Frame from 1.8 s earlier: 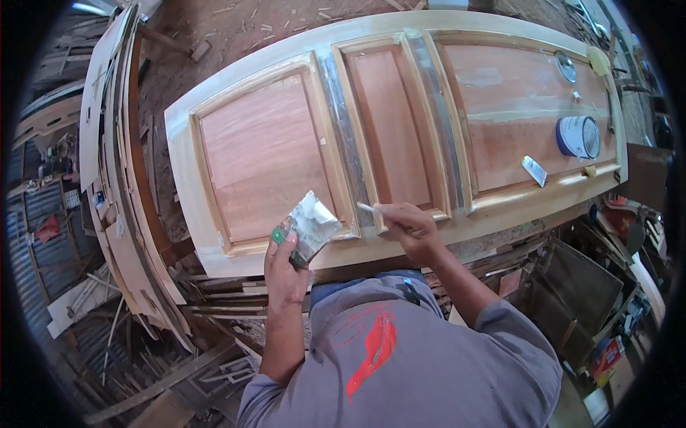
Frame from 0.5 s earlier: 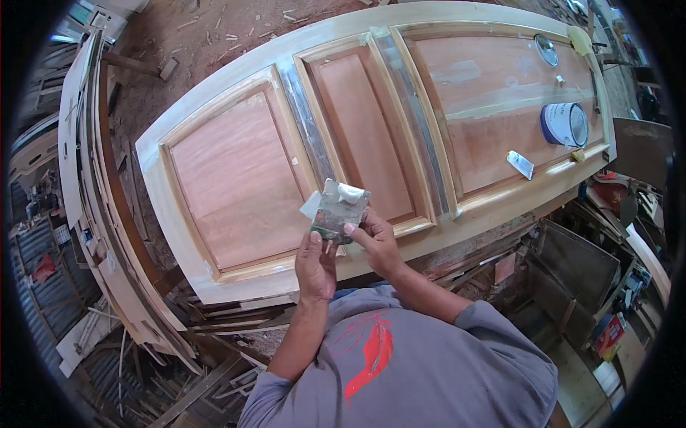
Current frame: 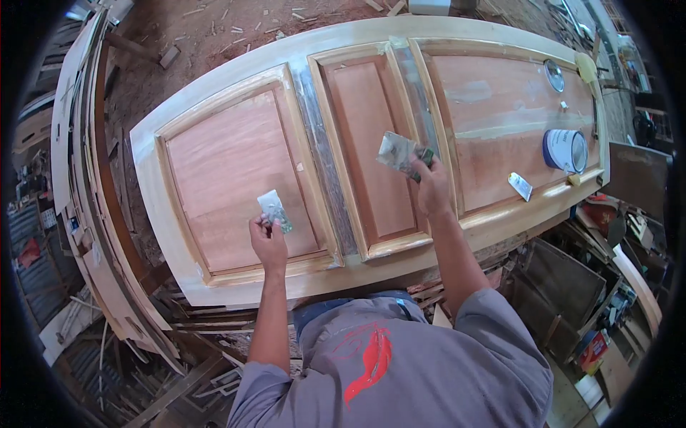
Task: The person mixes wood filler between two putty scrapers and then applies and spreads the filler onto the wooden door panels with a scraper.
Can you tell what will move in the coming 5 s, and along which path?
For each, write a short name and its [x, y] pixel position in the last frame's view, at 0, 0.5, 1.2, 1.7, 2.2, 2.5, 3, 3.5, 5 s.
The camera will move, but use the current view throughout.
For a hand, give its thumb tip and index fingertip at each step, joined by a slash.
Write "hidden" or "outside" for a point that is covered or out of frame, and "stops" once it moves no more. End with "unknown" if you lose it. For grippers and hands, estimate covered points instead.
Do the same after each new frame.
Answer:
wide putty scraper with green grip: [404, 154] [352, 76] [359, 76] [342, 82] [363, 141] [378, 189] [380, 181] [362, 90] [345, 82]
narrow metal putty scraper: [273, 211] [260, 191] stops
left hand: [275, 221]/[267, 214] [259, 196]/[243, 188] stops
right hand: [412, 157]/[410, 151] [364, 86]/[352, 75] [372, 79]/[360, 71] [357, 85]/[345, 85] [376, 152]/[364, 146] [389, 202]/[376, 191] [399, 193]/[384, 180] [373, 91]/[364, 91] [359, 83]/[346, 78]

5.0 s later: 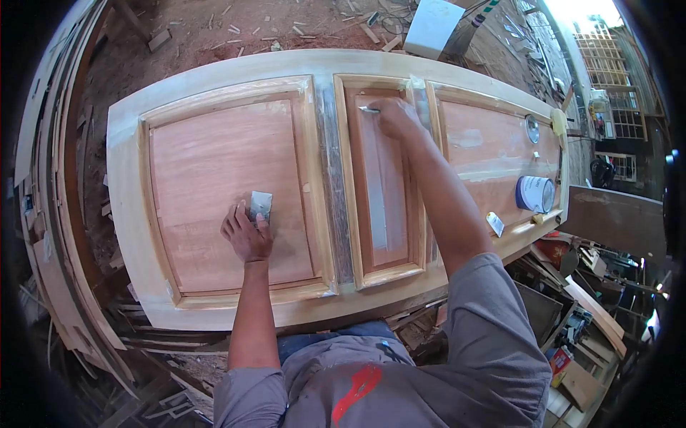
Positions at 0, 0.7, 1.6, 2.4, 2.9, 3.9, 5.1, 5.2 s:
wide putty scraper with green grip: [371, 110] [388, 247] [379, 112] [385, 104] [388, 139] [400, 268] [377, 95] [396, 94]
right hand: [386, 114]/[372, 107] [400, 258]/[386, 246] [389, 124]/[380, 106] [399, 109]/[388, 94] [401, 147]/[388, 140] [410, 281]/[399, 267] [384, 106]/[380, 90] [402, 100]/[401, 91]

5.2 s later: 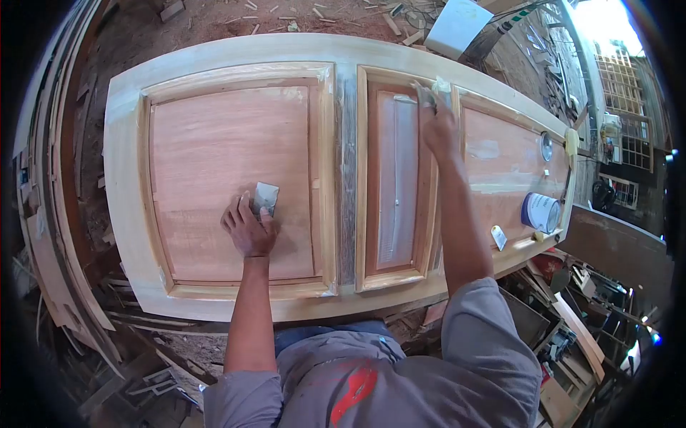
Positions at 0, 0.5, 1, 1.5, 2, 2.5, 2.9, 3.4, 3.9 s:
wide putty scraper with green grip: [424, 96] [403, 90] [387, 100] [398, 132] [388, 115] [393, 195] [390, 256] [402, 236] [408, 102]
right hand: [430, 105]/[430, 94] [405, 92]/[409, 97] [399, 107]/[387, 97] [417, 145]/[400, 128] [407, 126]/[390, 114] [406, 206]/[391, 193] [399, 271]/[389, 254] [419, 251]/[405, 235] [425, 113]/[405, 97]

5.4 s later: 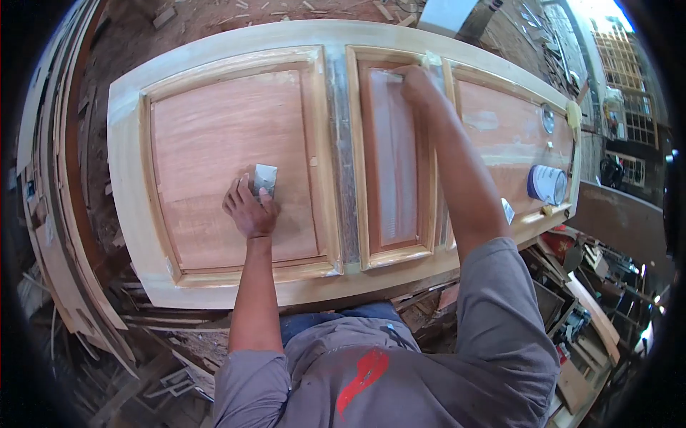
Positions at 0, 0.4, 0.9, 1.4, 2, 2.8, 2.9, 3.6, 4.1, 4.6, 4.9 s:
wide putty scraper with green grip: [391, 75] [392, 81] [403, 97] [390, 79] [393, 194] [409, 80] [403, 72] [398, 199] [402, 218] [408, 163] [404, 254]
right hand: [400, 82]/[390, 73] [405, 87]/[390, 72] [413, 110]/[402, 96] [404, 87]/[387, 75] [405, 205]/[392, 191] [422, 91]/[407, 77] [418, 82]/[400, 70] [411, 211]/[397, 199] [415, 230]/[406, 216] [419, 169]/[409, 164] [415, 259]/[407, 245]

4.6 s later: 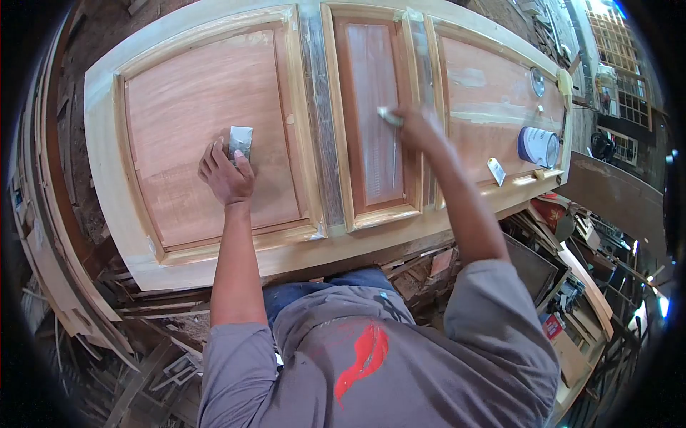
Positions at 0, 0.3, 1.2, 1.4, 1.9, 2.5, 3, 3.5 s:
wide putty scraper with green grip: [390, 117] [391, 213] [397, 185] [369, 195] [372, 189] [367, 33] [378, 188] [380, 58]
right hand: [402, 122]/[392, 118] [403, 218]/[393, 203] [395, 197]/[399, 187] [366, 210]/[371, 200] [376, 202]/[375, 188] [380, 37]/[364, 31] [390, 197]/[377, 185] [400, 68]/[384, 52]

